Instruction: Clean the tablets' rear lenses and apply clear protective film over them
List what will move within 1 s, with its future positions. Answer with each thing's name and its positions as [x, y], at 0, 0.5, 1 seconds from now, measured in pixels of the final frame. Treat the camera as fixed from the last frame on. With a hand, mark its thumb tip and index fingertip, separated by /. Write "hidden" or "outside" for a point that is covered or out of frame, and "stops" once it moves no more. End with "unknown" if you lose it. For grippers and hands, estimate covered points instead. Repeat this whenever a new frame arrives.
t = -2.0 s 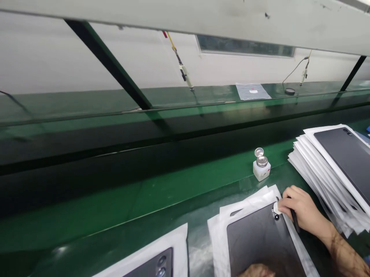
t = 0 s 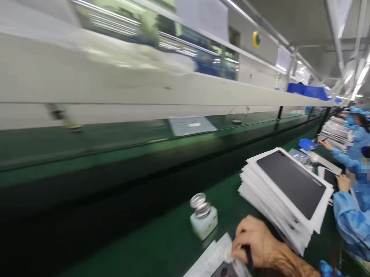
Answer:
small white cleaning wipe: [238, 265] [199, 218] [198, 218]
black tweezers: [249, 258] [223, 219] outside
right hand: [227, 249]/[232, 245] [206, 215]/[204, 212] outside

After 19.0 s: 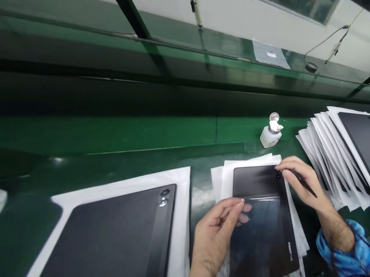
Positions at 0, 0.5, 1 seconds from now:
black tweezers: [304, 183] [304, 191] [300, 191]
clear plastic film sheet: [260, 225] [268, 229] [266, 225]
left hand: [241, 202]/[240, 204] [253, 209]/[257, 211] [253, 209]/[257, 210]
right hand: [286, 172]/[276, 171] [288, 207]/[294, 200] [281, 208]/[289, 204]

